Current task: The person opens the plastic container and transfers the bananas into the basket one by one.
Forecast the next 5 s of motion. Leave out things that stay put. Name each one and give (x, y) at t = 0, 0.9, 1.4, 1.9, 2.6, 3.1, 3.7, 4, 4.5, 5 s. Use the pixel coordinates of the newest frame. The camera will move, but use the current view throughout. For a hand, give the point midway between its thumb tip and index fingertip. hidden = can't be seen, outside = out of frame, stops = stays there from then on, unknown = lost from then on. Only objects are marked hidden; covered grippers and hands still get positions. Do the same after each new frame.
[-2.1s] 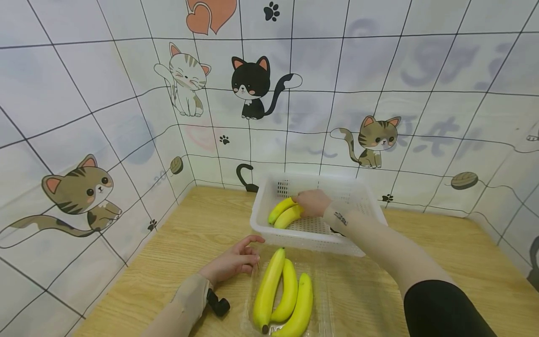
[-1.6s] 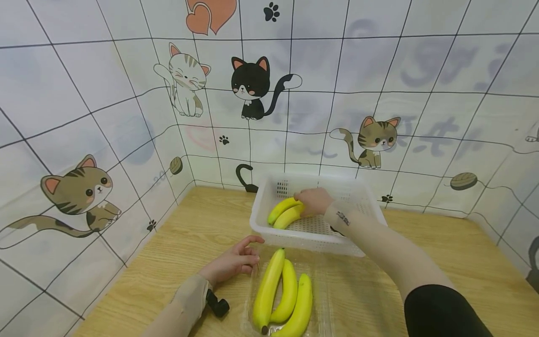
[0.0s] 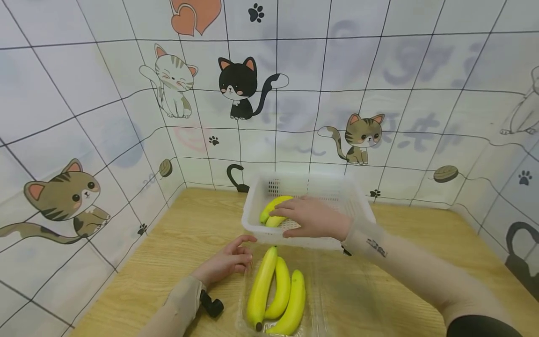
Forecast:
right hand: (280, 226) (268, 275) (263, 289) stops

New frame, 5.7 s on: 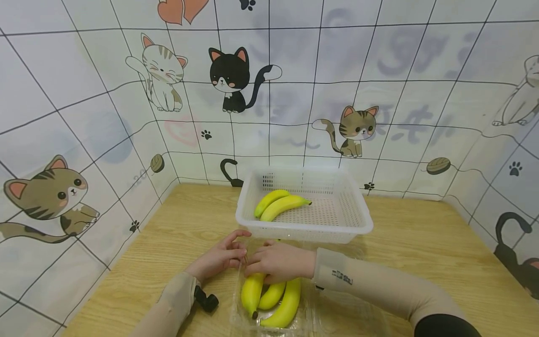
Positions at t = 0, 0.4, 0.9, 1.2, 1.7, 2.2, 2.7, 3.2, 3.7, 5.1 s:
large yellow banana with dark tip: (254, 281) (255, 280) (256, 278) (256, 277) (256, 278) (256, 278) (257, 278) (257, 277) (256, 273) (256, 270)
right hand: (257, 279) (257, 279) (259, 279) (259, 278) (259, 279) (259, 278) (259, 277) (258, 274) (257, 271) (258, 268)

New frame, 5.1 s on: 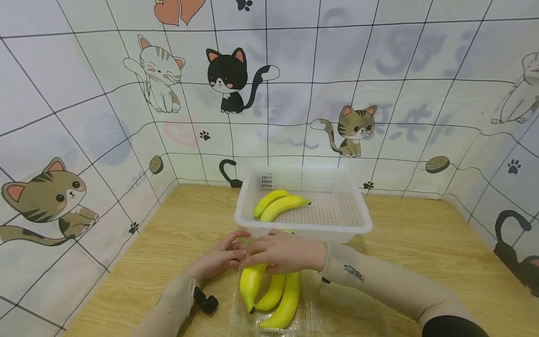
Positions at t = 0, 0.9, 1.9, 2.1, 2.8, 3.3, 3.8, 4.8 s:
large yellow banana with dark tip: (255, 271) (256, 269) (255, 258) (256, 253) (260, 239) (266, 228) (271, 221) (279, 209)
right hand: (257, 268) (258, 265) (258, 252) (260, 249) (262, 237) (268, 228) (274, 221) (282, 210)

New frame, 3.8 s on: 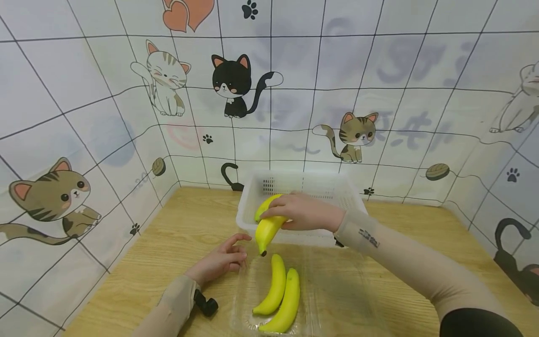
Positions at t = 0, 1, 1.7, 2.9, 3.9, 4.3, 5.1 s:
large yellow banana with dark tip: (273, 224) (281, 212) (280, 205) (283, 207) (286, 217) stops
right hand: (275, 224) (284, 213) (285, 205) (288, 206) (290, 218) stops

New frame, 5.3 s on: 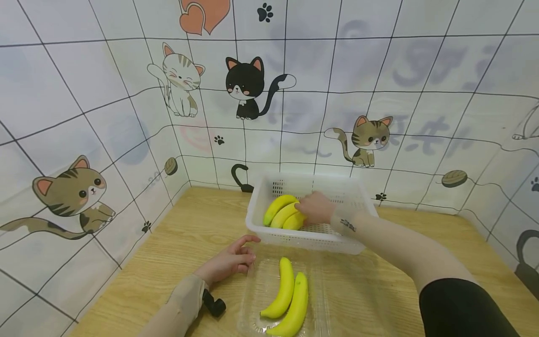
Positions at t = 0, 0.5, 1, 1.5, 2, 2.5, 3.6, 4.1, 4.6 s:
curved yellow banana: (286, 290) (286, 290) (286, 290) (286, 290) (286, 290) (286, 290) (278, 295) stops
right hand: (304, 219) (305, 218) (307, 217) (306, 204) (298, 205) (289, 238) (282, 293) (280, 300) (277, 298)

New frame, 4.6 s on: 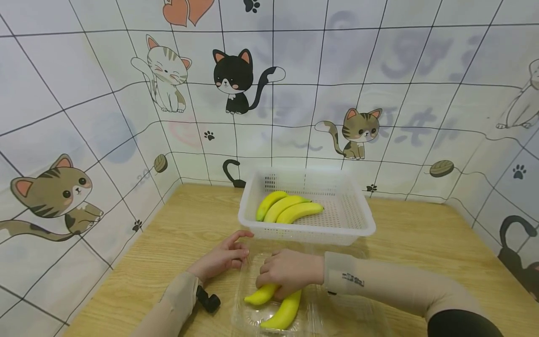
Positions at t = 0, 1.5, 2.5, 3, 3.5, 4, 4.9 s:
curved yellow banana: (269, 290) (259, 273) (259, 270) stops
right hand: (271, 292) (259, 271) (259, 269) (260, 267) stops

